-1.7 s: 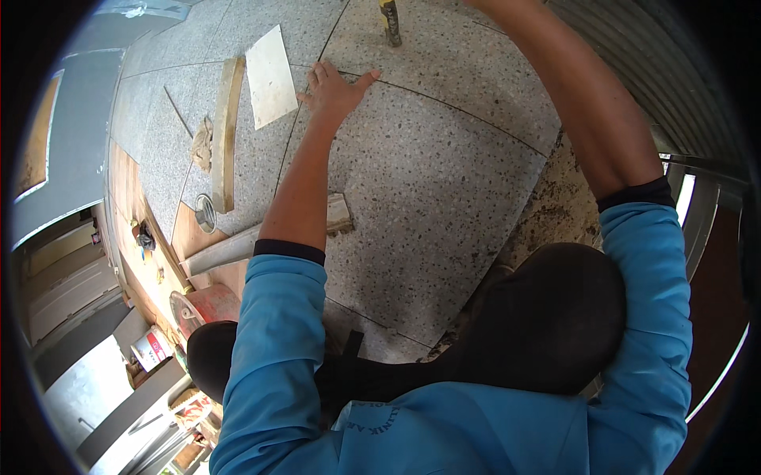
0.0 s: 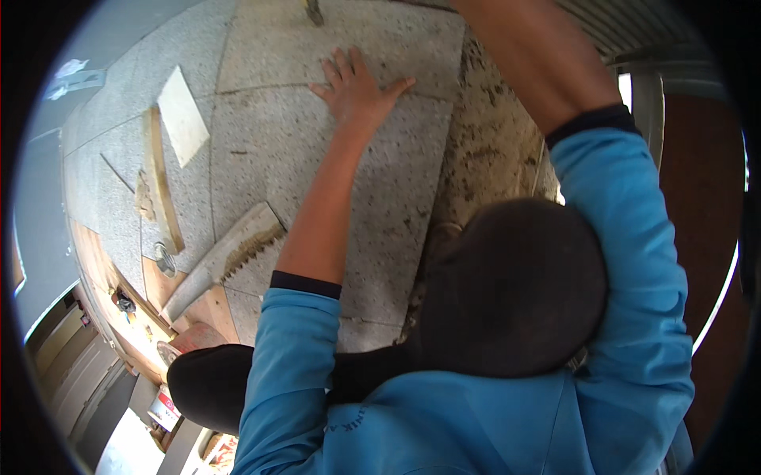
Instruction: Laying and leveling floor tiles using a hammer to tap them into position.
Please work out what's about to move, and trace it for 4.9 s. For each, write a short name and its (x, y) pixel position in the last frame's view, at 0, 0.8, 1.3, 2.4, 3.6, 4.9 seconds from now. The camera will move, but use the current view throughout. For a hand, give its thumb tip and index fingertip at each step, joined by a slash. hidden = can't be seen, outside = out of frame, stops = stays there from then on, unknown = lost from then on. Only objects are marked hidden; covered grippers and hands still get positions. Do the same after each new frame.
yellow-handled hammer: (313, 9) outside (338, 131) (363, 194) stops

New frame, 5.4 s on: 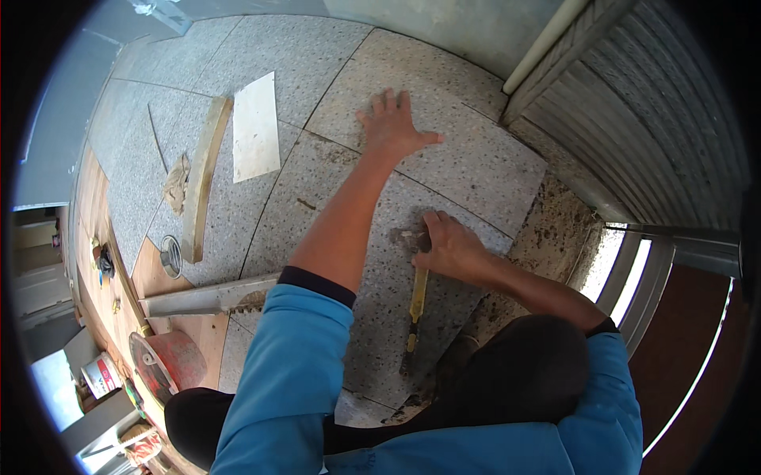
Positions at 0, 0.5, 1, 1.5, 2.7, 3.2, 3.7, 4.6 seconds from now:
yellow-handled hammer: (419, 293) (468, 267) (456, 4) (421, 1) (406, 3) outside outside outside
right hand: (420, 259)/(429, 223) (484, 236)/(487, 220) outside outside outside outside outside outside

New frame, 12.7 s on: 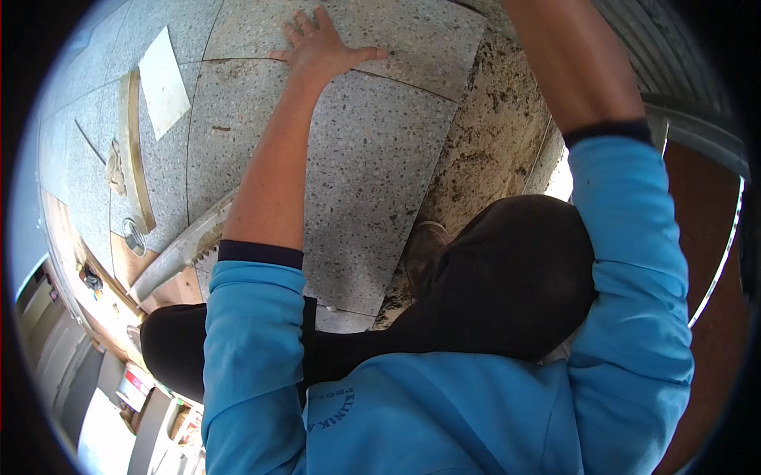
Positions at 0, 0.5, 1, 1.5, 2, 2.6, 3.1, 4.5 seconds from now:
yellow-handled hammer: hidden (433, 24) (425, 35) outside outside outside outside outside

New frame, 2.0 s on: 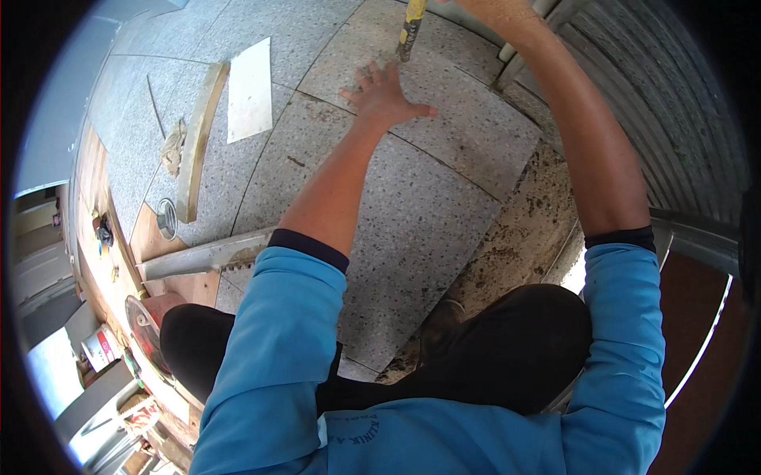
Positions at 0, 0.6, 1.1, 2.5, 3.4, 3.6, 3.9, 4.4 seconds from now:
yellow-handled hammer: (415, 11) (404, 16) (413, 11) (401, 1) outside outside outside outside

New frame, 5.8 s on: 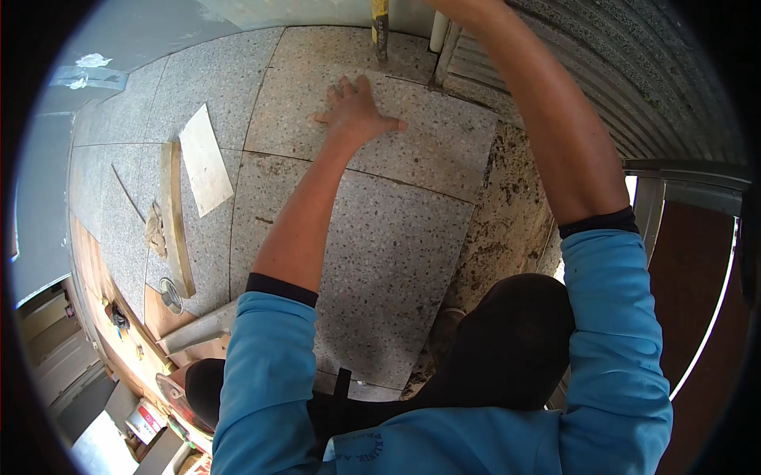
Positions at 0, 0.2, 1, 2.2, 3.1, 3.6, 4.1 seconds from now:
yellow-handled hammer: (379, 11) (385, 15) hidden (430, 245) (401, 277) (392, 278) (392, 278)

